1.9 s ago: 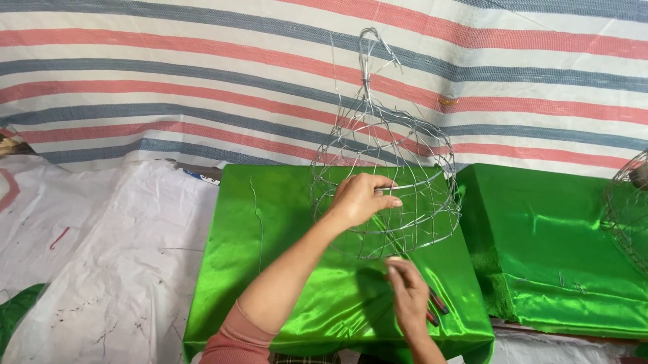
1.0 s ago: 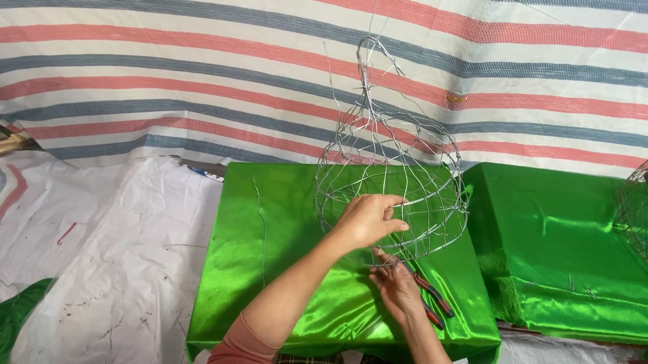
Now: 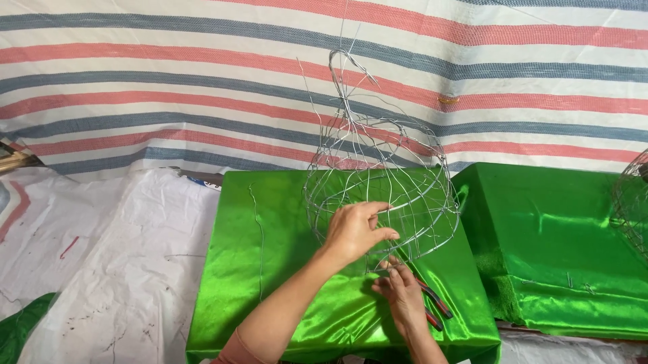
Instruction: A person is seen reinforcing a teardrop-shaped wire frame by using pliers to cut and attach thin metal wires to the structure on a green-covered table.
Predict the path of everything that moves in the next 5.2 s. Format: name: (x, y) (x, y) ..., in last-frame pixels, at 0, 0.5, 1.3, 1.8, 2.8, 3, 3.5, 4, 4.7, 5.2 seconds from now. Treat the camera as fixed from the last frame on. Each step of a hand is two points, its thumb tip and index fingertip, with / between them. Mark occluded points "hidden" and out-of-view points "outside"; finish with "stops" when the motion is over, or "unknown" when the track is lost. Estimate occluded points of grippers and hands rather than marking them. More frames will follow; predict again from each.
teardrop-shaped wire frame with hook: (380, 182) (362, 187) (367, 194) stops
left hand: (393, 233)/(387, 207) (383, 242)/(382, 218) (305, 249)/(304, 231) (333, 231)/(329, 217) (364, 297)/(361, 279) (372, 305)/(358, 271) (386, 302)/(367, 260) (383, 300)/(375, 256) (374, 304)/(369, 259) (372, 304)/(371, 262)
right hand: (391, 270)/(390, 258) (380, 292)/(383, 286) (376, 270)/(378, 274) (388, 260)/(391, 248) (401, 241)/(400, 236) (398, 245)/(397, 235) (386, 239)/(391, 234) (373, 248)/(393, 228) (389, 245)/(403, 228) (385, 229)/(387, 221)

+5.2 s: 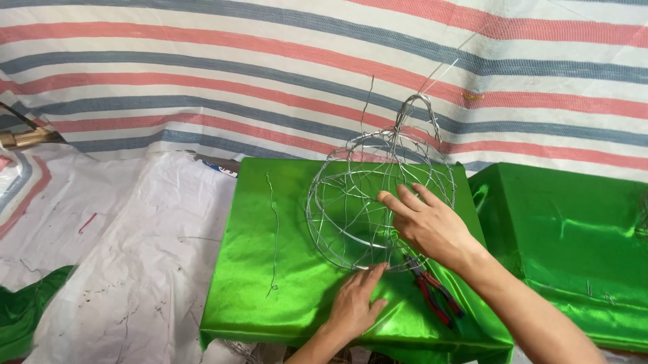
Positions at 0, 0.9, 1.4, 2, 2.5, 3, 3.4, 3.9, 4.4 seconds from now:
left hand: (381, 301)/(383, 259) (373, 278)/(371, 248) (382, 264)/(378, 235) (387, 264)/(388, 238) (394, 272)/(390, 238) (382, 263)/(386, 234) (383, 276)/(383, 255) (385, 262)/(387, 244) (385, 261)/(390, 252)
right hand: (402, 228)/(403, 219) (415, 213)/(421, 209) (401, 244)/(400, 246) (415, 231)/(418, 225) (400, 223)/(407, 213) (399, 216)/(405, 192) (397, 217)/(403, 189) stops

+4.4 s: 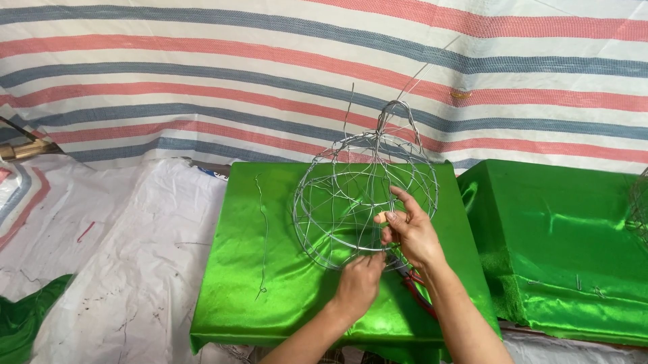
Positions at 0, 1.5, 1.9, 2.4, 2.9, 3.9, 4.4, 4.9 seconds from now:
teardrop-shaped wire frame with hook: (367, 193) (365, 189) (367, 189) (367, 189) (366, 188) (368, 169) (372, 171) (371, 173)
left hand: (378, 262)/(383, 253) (361, 280)/(358, 260) (361, 265)/(360, 247) (368, 263)/(374, 261) (370, 261)/(371, 268) (309, 247)/(335, 241) (320, 238)/(331, 230) (336, 248)/(328, 240)
right hand: (390, 213)/(393, 187) (382, 207)/(387, 182) (385, 207)/(389, 183) (385, 206)/(390, 183) (386, 205)/(390, 182) (390, 178)/(395, 161) (395, 177)/(403, 160) (403, 175)/(411, 158)

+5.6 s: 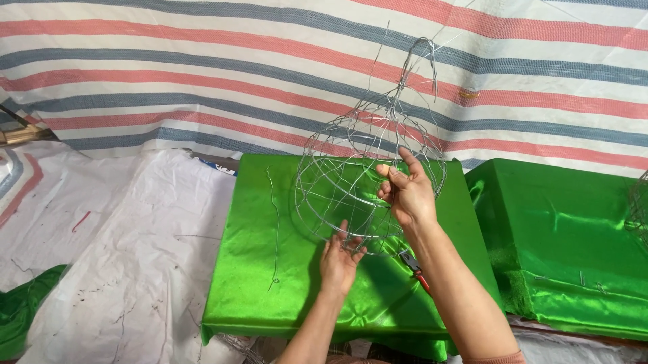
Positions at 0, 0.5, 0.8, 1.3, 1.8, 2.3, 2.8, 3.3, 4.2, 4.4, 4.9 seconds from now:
teardrop-shaped wire frame with hook: (372, 164) (370, 162) (372, 162) (372, 165) (370, 167) (373, 167) (376, 171) (376, 177) (377, 181) (378, 180) (377, 166)
left hand: (332, 235)/(343, 223) (330, 237)/(330, 225) (317, 236)/(333, 224) (320, 239)/(335, 232) (328, 235)/(339, 235) (326, 244)/(341, 240) (333, 242)/(341, 238) (324, 266)/(321, 251) (338, 256)/(336, 249) (339, 257)/(339, 252) (359, 267)/(345, 240)
right hand: (395, 167)/(404, 151) (393, 171)/(402, 153) (393, 171)/(403, 154) (389, 175)/(397, 157) (386, 177)/(394, 158) (393, 176)/(401, 157) (397, 179)/(403, 158) (396, 195)/(401, 170) (352, 260)/(350, 244) (357, 250)/(355, 240) (366, 237)/(363, 221)

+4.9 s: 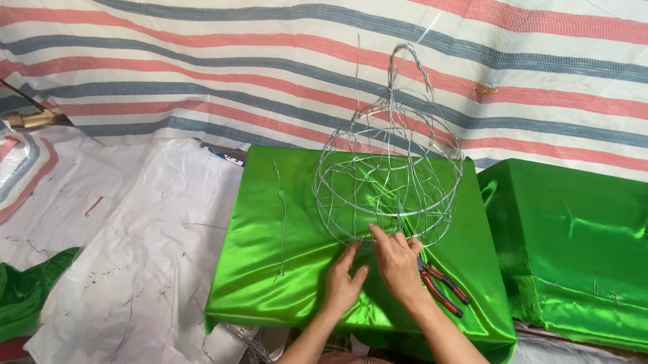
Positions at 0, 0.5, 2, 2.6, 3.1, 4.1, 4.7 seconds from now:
left hand: (367, 269)/(353, 241) (339, 267)/(339, 254) (339, 198)/(335, 181) (352, 218)/(347, 194) (397, 179)/(387, 149) stops
right hand: (376, 239)/(372, 222) (420, 242)/(419, 237) (432, 206)/(445, 190) (447, 192)/(452, 178) (409, 166)/(414, 152) (401, 164)/(420, 150) (398, 161)/(413, 153)

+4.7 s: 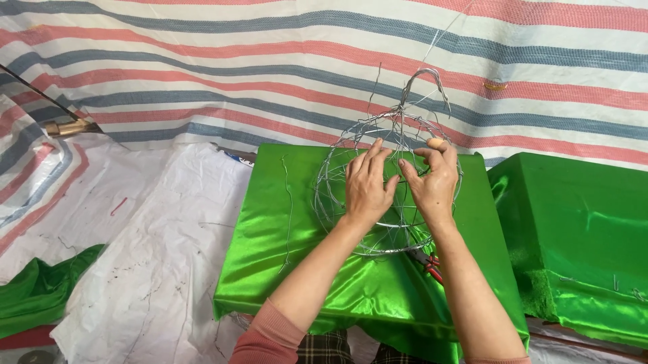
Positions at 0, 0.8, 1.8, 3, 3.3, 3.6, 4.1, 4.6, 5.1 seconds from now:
left hand: (397, 175)/(390, 149) (392, 169)/(385, 143) (392, 164)/(392, 154) (402, 139)/(396, 145) (403, 138)/(393, 141) (402, 138)/(393, 142) (396, 137)/(390, 142) (354, 146)/(350, 124) (349, 149)/(354, 139)
right hand: (401, 159)/(416, 151) (400, 155)/(416, 141) (399, 159)/(407, 155) (380, 166)/(403, 143) stops

